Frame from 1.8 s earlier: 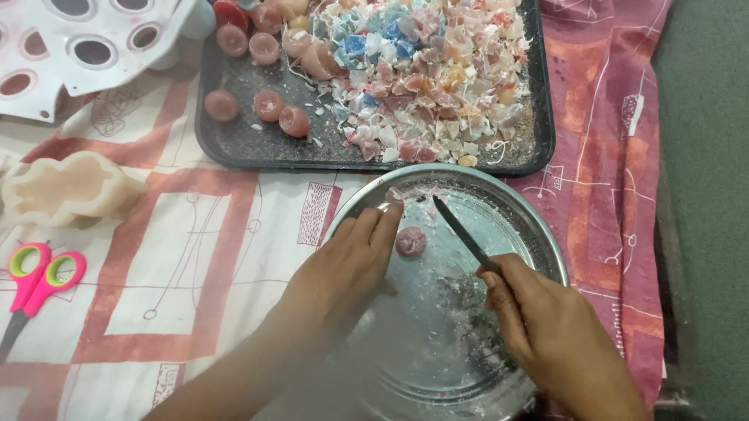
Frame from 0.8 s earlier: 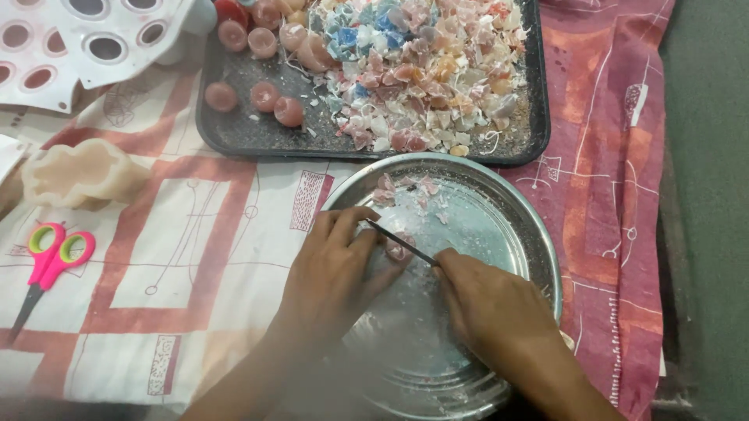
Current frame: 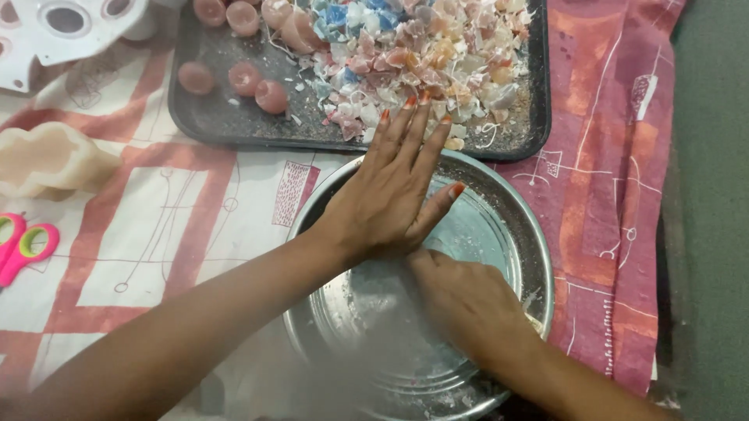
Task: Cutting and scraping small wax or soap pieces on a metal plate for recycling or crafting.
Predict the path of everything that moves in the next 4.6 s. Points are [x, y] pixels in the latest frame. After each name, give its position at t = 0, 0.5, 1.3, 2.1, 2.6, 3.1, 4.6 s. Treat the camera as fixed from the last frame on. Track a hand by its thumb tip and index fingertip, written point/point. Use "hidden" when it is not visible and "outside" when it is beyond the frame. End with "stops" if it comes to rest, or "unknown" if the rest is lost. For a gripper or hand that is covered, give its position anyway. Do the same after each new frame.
knife with dark blade and cream handle: hidden hidden [429, 233] [403, 248] [434, 227] [472, 201] hidden
round pink wax piece: hidden hidden [388, 245] hidden hidden [409, 233] [409, 233]
left hand: [456, 190]/[440, 118] [447, 187]/[441, 119] [385, 260]/[373, 245] [439, 172]/[418, 110] [434, 182]/[431, 119] [383, 258]/[371, 226] [438, 188]/[430, 134]
right hand: [424, 285]/[426, 269] [426, 282]/[419, 258] [437, 264]/[446, 249] [417, 285]/[422, 264] [417, 285]/[411, 260] [480, 243]/[493, 247] [423, 283]/[418, 249]

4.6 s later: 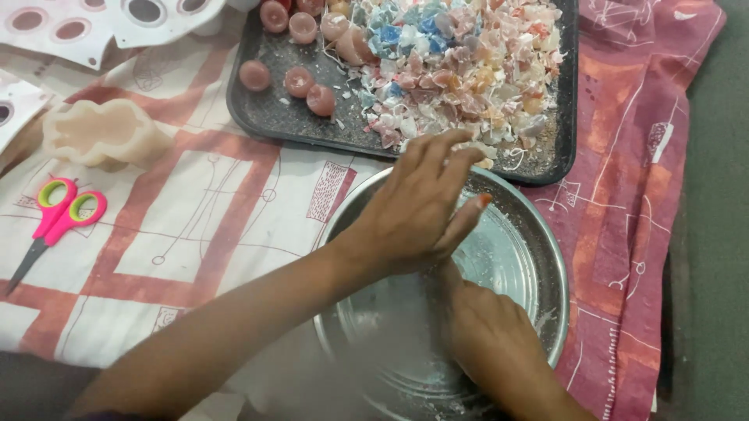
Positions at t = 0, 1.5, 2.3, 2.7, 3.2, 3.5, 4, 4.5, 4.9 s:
knife with dark blade and cream handle: hidden [503, 237] [475, 230] [449, 233] [446, 252] [456, 264] [478, 263] [559, 242] [556, 239]
round pink wax piece: [321, 101] [321, 101] [321, 101] [321, 101] [321, 101] [321, 101] [321, 101] [343, 97] [348, 109]
left hand: [473, 203]/[470, 153] [442, 270]/[425, 224] [361, 224]/[351, 204] [359, 215]/[351, 203] [358, 214]/[351, 199] [332, 203]/[324, 183] [329, 214]/[323, 193] [392, 136]/[397, 114] [386, 127]/[382, 101]
right hand: [444, 293]/[441, 262] [506, 273]/[518, 276] [511, 256]/[495, 250] [480, 262]/[470, 251] [465, 269]/[468, 266] [474, 286]/[480, 281] [489, 288]/[497, 286] [553, 277]/[558, 303] [547, 275]/[547, 300]

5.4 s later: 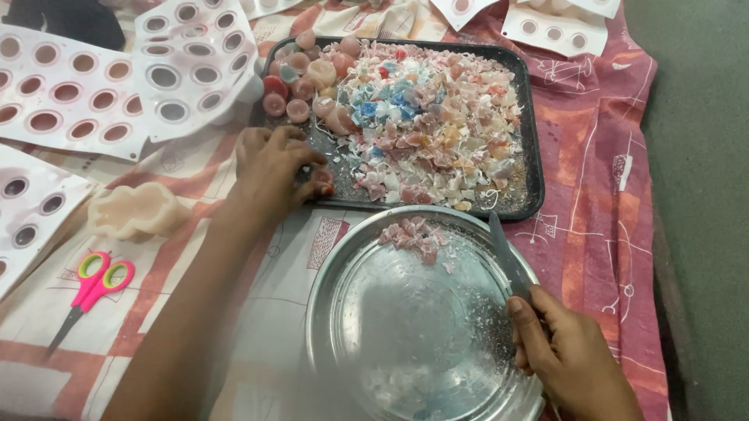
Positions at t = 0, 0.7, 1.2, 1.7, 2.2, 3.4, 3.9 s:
knife with dark blade and cream handle: [514, 269] [490, 286] [436, 316] [439, 320] hidden [405, 306] [403, 304]
round pink wax piece: [322, 181] [392, 300] [396, 315] [393, 303] hidden hidden hidden
left hand: [318, 186]/[320, 162] [388, 294]/[390, 272] [398, 350]/[382, 267] [405, 314]/[379, 262] [448, 250]/[427, 178] [446, 241]/[425, 187] [442, 239]/[424, 190]
right hand: [508, 301]/[510, 326] [490, 317]/[500, 335] [446, 336]/[456, 331] [453, 343]/[462, 339] [438, 338]/[430, 311] [420, 341]/[421, 318] [416, 336]/[414, 309]

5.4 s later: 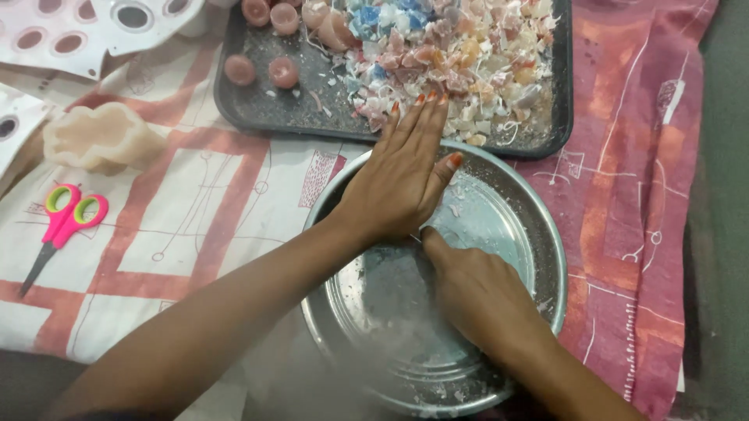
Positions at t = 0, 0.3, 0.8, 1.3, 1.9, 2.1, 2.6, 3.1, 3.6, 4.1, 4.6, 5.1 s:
knife with dark blade and cream handle: [415, 237] [413, 231] [420, 238] [420, 248] [421, 241] [422, 239] [422, 233] [424, 224] [429, 218] [461, 204] [465, 196] [471, 184]
round pink wax piece: hidden [403, 232] [403, 232] hidden hidden hidden [410, 235] [411, 219] [408, 213] [420, 218] stops
left hand: [455, 158]/[437, 103] [443, 142]/[433, 98] [420, 185]/[415, 179] [452, 180]/[450, 119] [440, 180]/[450, 113] [441, 181]/[452, 116] [428, 238]/[432, 200] [419, 253]/[416, 220] [419, 242]/[419, 212] [419, 241]/[430, 154] [424, 237]/[427, 139] [423, 232]/[421, 119]
right hand: [444, 266]/[433, 239] [438, 258]/[428, 233] [440, 263]/[447, 250] [447, 278]/[438, 251] [465, 294]/[434, 258] [456, 282]/[444, 264] [440, 260]/[449, 246] [450, 250]/[460, 240] [481, 246]/[455, 216] [479, 233]/[495, 232] [469, 213]/[496, 231] [477, 211]/[493, 192]

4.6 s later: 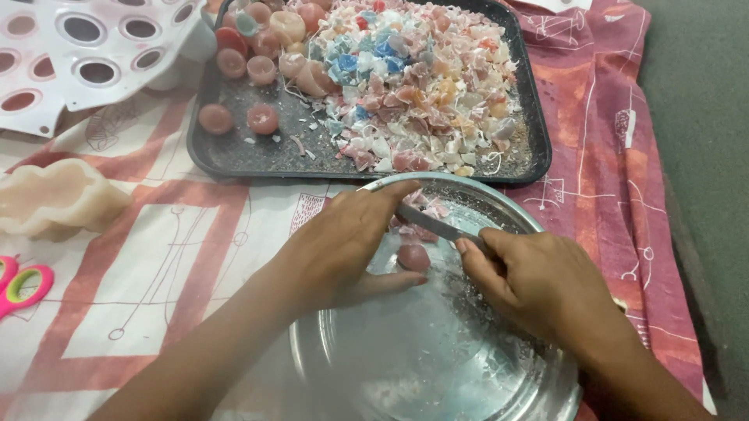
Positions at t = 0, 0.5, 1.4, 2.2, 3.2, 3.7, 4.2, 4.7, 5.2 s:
knife with dark blade and cream handle: [451, 233] [456, 219] [446, 259] [456, 267] [497, 180] [426, 264] [432, 282] [439, 285] [453, 225]
round pink wax piece: [413, 257] [414, 256] [394, 264] [393, 271] [381, 269] [376, 268] [382, 267] stops
left hand: [417, 278]/[412, 176] [416, 273]/[405, 158] [398, 292]/[412, 218] [397, 301]/[409, 261] [387, 286]/[386, 264] [388, 296]/[391, 261] [393, 296]/[389, 263] [401, 294]/[393, 251] [399, 294]/[386, 251]
right hand: [458, 248]/[486, 265] [467, 245]/[478, 226] [452, 268]/[491, 269] [477, 283]/[511, 272] [434, 269]/[454, 263] [434, 267]/[488, 271] [444, 288]/[494, 320] [456, 293]/[480, 339] [469, 246]/[488, 240]

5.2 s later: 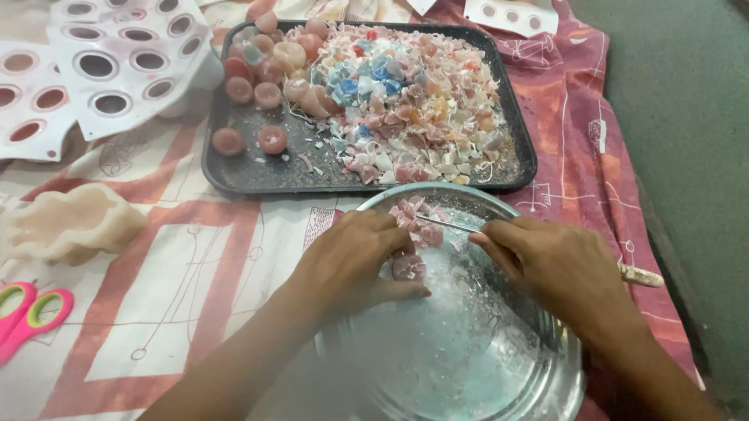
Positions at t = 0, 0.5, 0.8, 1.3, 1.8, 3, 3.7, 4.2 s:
knife with dark blade and cream handle: [462, 228] [479, 221] [464, 235] [461, 241] [470, 232] [478, 257] [488, 258] [480, 265]
left hand: [420, 294]/[404, 255] [425, 287]/[406, 244] [428, 248]/[413, 196] [415, 245]/[419, 227] [398, 230]/[410, 190] [418, 275]/[434, 243] [422, 293]/[425, 256] [413, 291]/[418, 258]
right hand: [479, 246]/[495, 239] [500, 247]/[495, 219] [489, 255]/[483, 231] [485, 260]/[480, 237] [491, 248]/[488, 232] [501, 273]/[503, 256] [508, 269]/[512, 254] [502, 272]/[504, 261]

